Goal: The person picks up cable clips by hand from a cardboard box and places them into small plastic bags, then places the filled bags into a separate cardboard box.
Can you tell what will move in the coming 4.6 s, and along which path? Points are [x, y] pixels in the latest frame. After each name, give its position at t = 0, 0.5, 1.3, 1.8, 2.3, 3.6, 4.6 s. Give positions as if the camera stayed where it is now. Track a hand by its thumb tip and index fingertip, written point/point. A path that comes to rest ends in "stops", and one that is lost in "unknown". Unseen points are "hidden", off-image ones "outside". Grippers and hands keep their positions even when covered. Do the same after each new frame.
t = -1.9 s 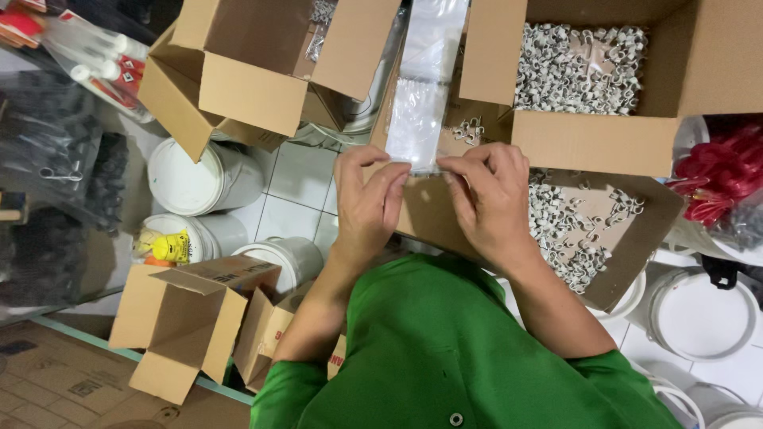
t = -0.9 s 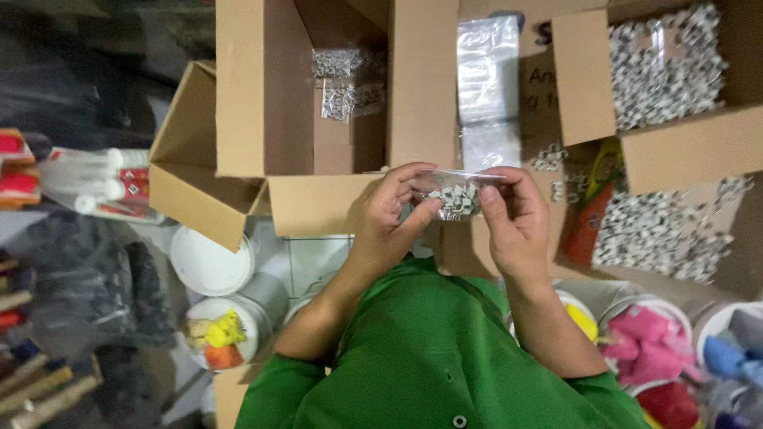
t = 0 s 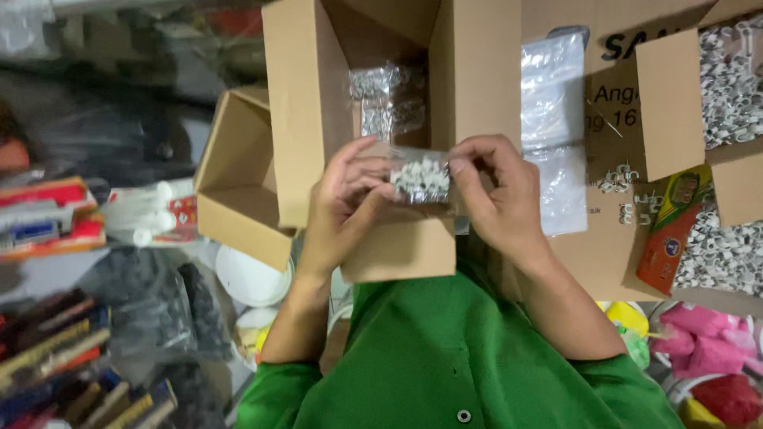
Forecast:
small clear plastic bag of cable clips: [420, 179] [368, 87] [379, 105] hidden hidden [401, 94] hidden
left hand: [386, 192]/[370, 142] [316, 127]/[300, 79] [307, 135]/[319, 87] [307, 136]/[321, 93] [307, 134]/[320, 91] [297, 134]/[307, 93] [496, 306]/[523, 292]
right hand: [457, 160]/[461, 149] [391, 79]/[377, 72] [373, 88]/[377, 86] [377, 71]/[381, 83] [379, 74]/[378, 86] [380, 222]/[370, 189] [750, 250]/outside

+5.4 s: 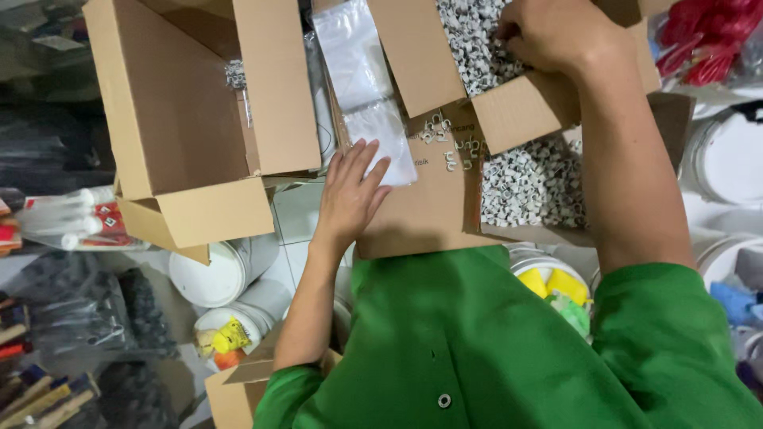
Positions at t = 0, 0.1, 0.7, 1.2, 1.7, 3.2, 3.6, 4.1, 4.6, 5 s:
small clear plastic bag: [380, 142] [380, 142] [380, 142] [380, 142] [378, 143] [374, 139] [378, 158] [416, 155] [386, 146] [386, 149]
left hand: [390, 188]/[387, 157] [385, 184]/[384, 159] [376, 169]/[379, 152] [382, 185]/[379, 168] [387, 186]/[385, 180] [384, 180]/[386, 171] [380, 154]/[384, 148] [376, 135]/[384, 128] [373, 144]/[376, 140] [372, 138]/[375, 134]
right hand: [512, 44]/[509, 30] [518, 38]/[510, 28] [513, 33]/[502, 27] [510, 33]/[502, 32] [512, 38]/[503, 33] [494, 53]/[483, 47] [497, 45]/[478, 36] [483, 32]/[484, 27] [491, 40]/[484, 32] [485, 53]/[475, 37]

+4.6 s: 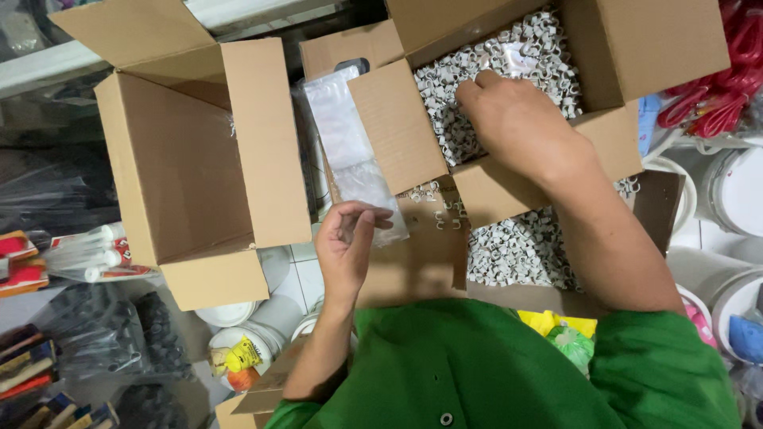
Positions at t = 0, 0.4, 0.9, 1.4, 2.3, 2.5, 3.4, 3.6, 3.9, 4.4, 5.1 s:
small clear plastic bag: [381, 214] [382, 214] [382, 217] [383, 218] [380, 216] [381, 217] [385, 229] [400, 242] [415, 252] [411, 252] [401, 266]
handful of white cable clips: hidden hidden hidden hidden [421, 193] [431, 188] [440, 181] [435, 191] stops
left hand: [368, 214]/[372, 210] [368, 206]/[371, 200] [374, 210]/[378, 203] [375, 213]/[380, 204] [364, 215]/[370, 204] [358, 222]/[363, 205] [341, 231]/[348, 207] [381, 245]/[387, 227] [401, 254]/[401, 241] [397, 250]/[400, 237] [391, 257]/[393, 251]
right hand: [482, 115]/[476, 106] [478, 125]/[468, 108] [466, 145]/[448, 103] [476, 123]/[451, 108] [445, 202]/[422, 189] [438, 228]/[431, 214] [447, 239]/[427, 202] [435, 258]/[429, 211] [433, 250]/[426, 230] [424, 250]/[427, 246] [417, 269]/[423, 252]

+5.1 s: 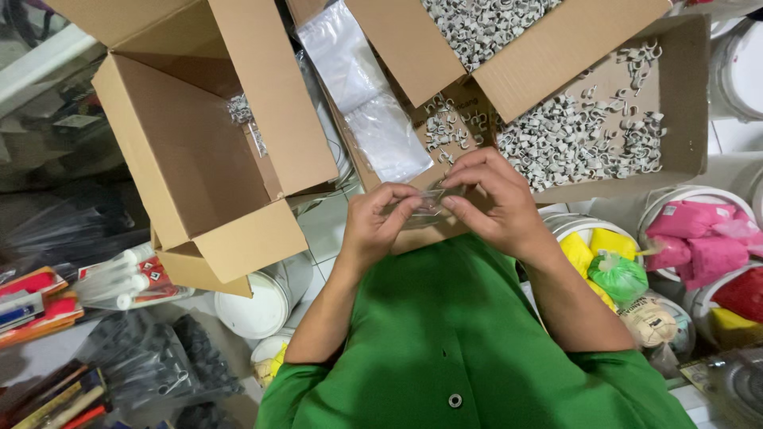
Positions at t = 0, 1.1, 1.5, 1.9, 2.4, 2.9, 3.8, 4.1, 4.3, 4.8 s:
small clear plastic bag: [429, 204] [421, 208] [424, 204] [423, 201] [409, 186] [406, 172] [410, 174] [406, 174] stops
white cable clip: hidden hidden hidden hidden hidden hidden [440, 138] [435, 148] [433, 150] [423, 172]
left hand: [416, 200]/[417, 195] [403, 206]/[409, 194] [442, 218]/[404, 157] [425, 211]/[415, 159] [407, 202]/[394, 160] [406, 196]/[388, 157] stops
right hand: [446, 202]/[448, 182] [444, 211]/[435, 199] [437, 216]/[425, 187] [431, 234]/[416, 197] [461, 166]/[459, 139] [434, 134]/[431, 123] [442, 145]/[446, 126] [439, 153]/[439, 137] [436, 158]/[439, 140] [425, 176]/[429, 160]

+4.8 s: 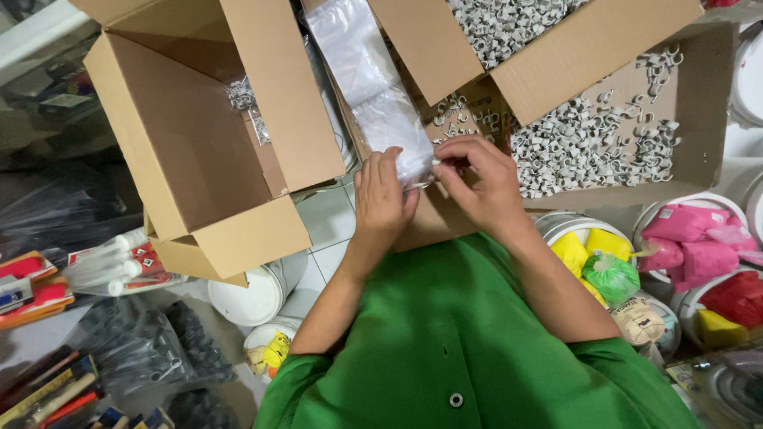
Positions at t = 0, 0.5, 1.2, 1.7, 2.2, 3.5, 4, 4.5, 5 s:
white cable clip: [435, 163] [422, 181] hidden hidden hidden hidden hidden hidden hidden
white cable clip: hidden hidden [437, 145] [438, 145] [429, 166] hidden hidden hidden hidden
white cable clip: hidden hidden hidden hidden hidden [445, 167] [443, 156] [424, 171] [420, 175]
left hand: [414, 186]/[398, 146] [417, 189]/[406, 149] [416, 178]/[398, 154] [424, 179]/[400, 154] [426, 183]/[401, 151] stops
right hand: [436, 167]/[442, 151] [434, 183]/[428, 162] [448, 168]/[445, 146] [452, 152]/[450, 139] [440, 170]/[436, 156] [454, 184]/[449, 164] [447, 162]/[447, 147] [432, 176]/[432, 165] [430, 172]/[426, 164]

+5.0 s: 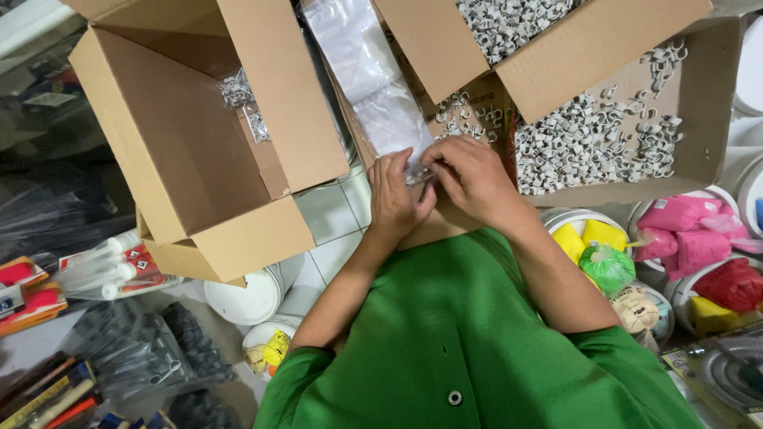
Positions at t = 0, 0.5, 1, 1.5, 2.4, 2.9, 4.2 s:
white cable clip: hidden hidden hidden hidden [437, 126] [440, 149] [419, 162]
right hand: [433, 168]/[430, 160] [464, 147]/[465, 110] [449, 142]/[449, 126] [450, 139]/[439, 114] [447, 136]/[445, 117] [440, 158]/[442, 142] [428, 167]/[421, 152]

